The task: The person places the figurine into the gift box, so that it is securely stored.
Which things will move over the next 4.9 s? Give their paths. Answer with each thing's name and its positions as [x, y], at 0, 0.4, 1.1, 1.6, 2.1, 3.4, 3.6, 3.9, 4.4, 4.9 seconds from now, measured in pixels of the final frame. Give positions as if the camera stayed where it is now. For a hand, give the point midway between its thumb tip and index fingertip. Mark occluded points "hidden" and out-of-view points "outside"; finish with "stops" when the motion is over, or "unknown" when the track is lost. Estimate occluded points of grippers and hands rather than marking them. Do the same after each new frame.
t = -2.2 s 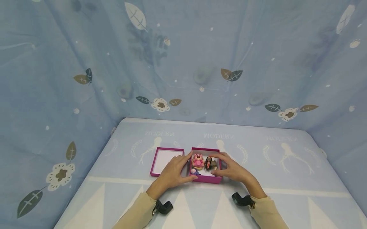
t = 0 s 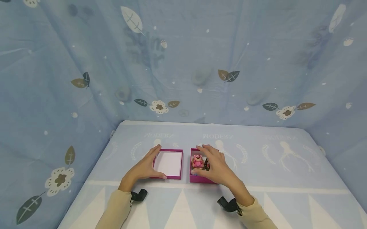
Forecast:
magenta gift box lid: [167, 163] [167, 163] [167, 163] [166, 158] [166, 153] [201, 143] [200, 144] [203, 140] [207, 138] [207, 136]
left hand: [162, 161] [156, 162] [156, 165] [156, 159] [157, 155] [189, 145] [188, 146] [190, 145] stops
right hand: [193, 159] [175, 161] [173, 167] [174, 164] [177, 158] [214, 151] [214, 150] [216, 148] [219, 146] [220, 144]

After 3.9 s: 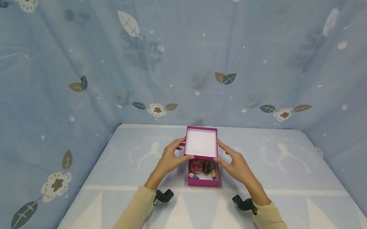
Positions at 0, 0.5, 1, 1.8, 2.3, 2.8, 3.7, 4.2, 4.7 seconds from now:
magenta gift box lid: [201, 142] [204, 140] [205, 138] [205, 141] [204, 143] [204, 142] [203, 150] [205, 152] [205, 154]
left hand: [188, 147] [191, 149] [190, 147] [188, 146] [189, 146] [191, 148] [191, 160] stops
right hand: [214, 151] [217, 148] [217, 146] [218, 148] [216, 148] [217, 149] [214, 162] [218, 159] [218, 162]

